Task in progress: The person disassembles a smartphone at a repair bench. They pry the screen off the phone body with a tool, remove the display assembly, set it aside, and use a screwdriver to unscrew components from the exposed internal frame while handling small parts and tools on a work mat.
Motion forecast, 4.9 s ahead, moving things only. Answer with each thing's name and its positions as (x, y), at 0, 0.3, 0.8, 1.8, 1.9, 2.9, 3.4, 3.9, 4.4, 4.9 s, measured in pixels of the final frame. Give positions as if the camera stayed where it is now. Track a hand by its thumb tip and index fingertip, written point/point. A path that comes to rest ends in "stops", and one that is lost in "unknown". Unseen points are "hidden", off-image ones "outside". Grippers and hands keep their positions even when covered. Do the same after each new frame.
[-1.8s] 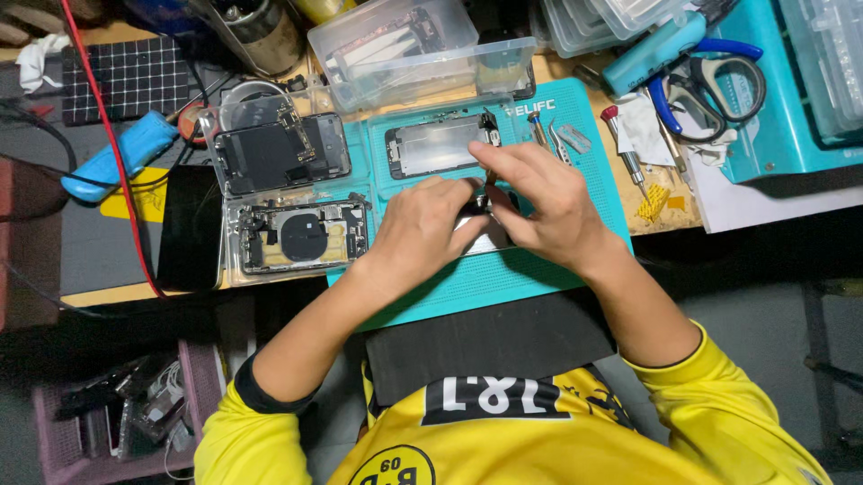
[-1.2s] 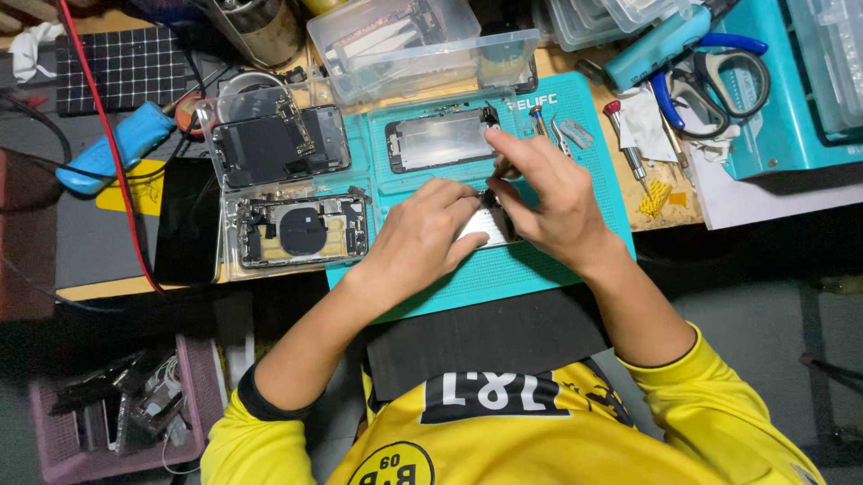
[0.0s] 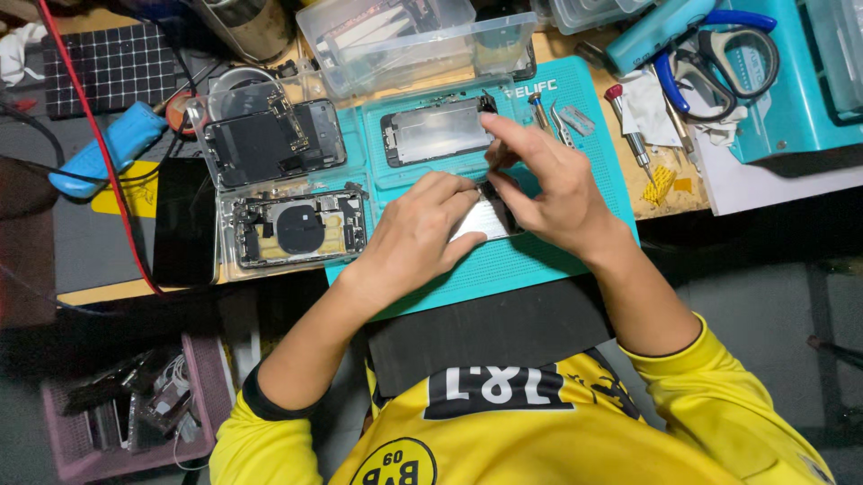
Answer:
slim bronze precision screwdriver: (495, 156) (493, 157) (499, 152) (497, 158) (496, 157) (496, 159) (495, 159) (498, 158) (505, 149) (450, 112)
left hand: (478, 238)/(476, 197) (476, 247)/(478, 191) (475, 248)/(469, 185) (476, 246)/(465, 190) (477, 246)/(466, 190) (479, 246)/(468, 191) (480, 246)/(469, 191) (482, 244)/(468, 190) (470, 242)/(459, 184) (435, 234)/(415, 189)
right hand: (490, 177)/(487, 114) (492, 177)/(487, 118) (495, 174)/(498, 111) (491, 179)/(489, 120) (488, 181)/(490, 120) (487, 180)/(489, 120) (491, 181)/(488, 121) (491, 178)/(496, 118) (488, 178)/(503, 107) (449, 136)/(452, 123)

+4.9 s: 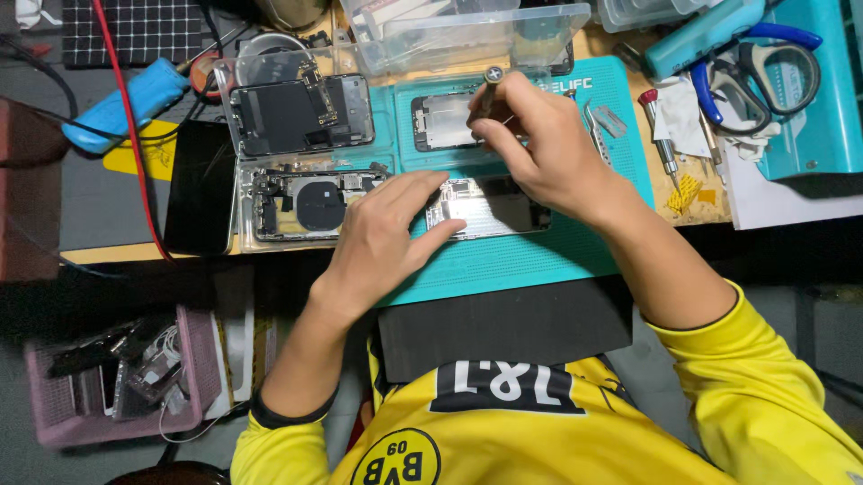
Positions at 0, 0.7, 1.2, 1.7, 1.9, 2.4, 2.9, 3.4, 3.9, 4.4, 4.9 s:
slim bronze precision screwdriver: (487, 100) (584, 156) (552, 167) (542, 171) (537, 172) (552, 157) (544, 164) (535, 167) (537, 166) (541, 160) (539, 159)
left hand: (458, 223)/(442, 176) (508, 244)/(511, 174) (512, 238)/(512, 173) (512, 237)/(515, 178) (512, 238)/(512, 178) (511, 236)/(513, 174) (505, 237)/(507, 178) stops
right hand: (482, 124)/(487, 112) (569, 163)/(583, 144) (542, 182)/(561, 130) (522, 181)/(539, 144) (531, 185)/(534, 147) (530, 180)/(550, 131) (532, 180)/(543, 132) (530, 186)/(535, 137) (526, 181)/(538, 133) (525, 181)/(536, 126) (520, 181)/(529, 128)

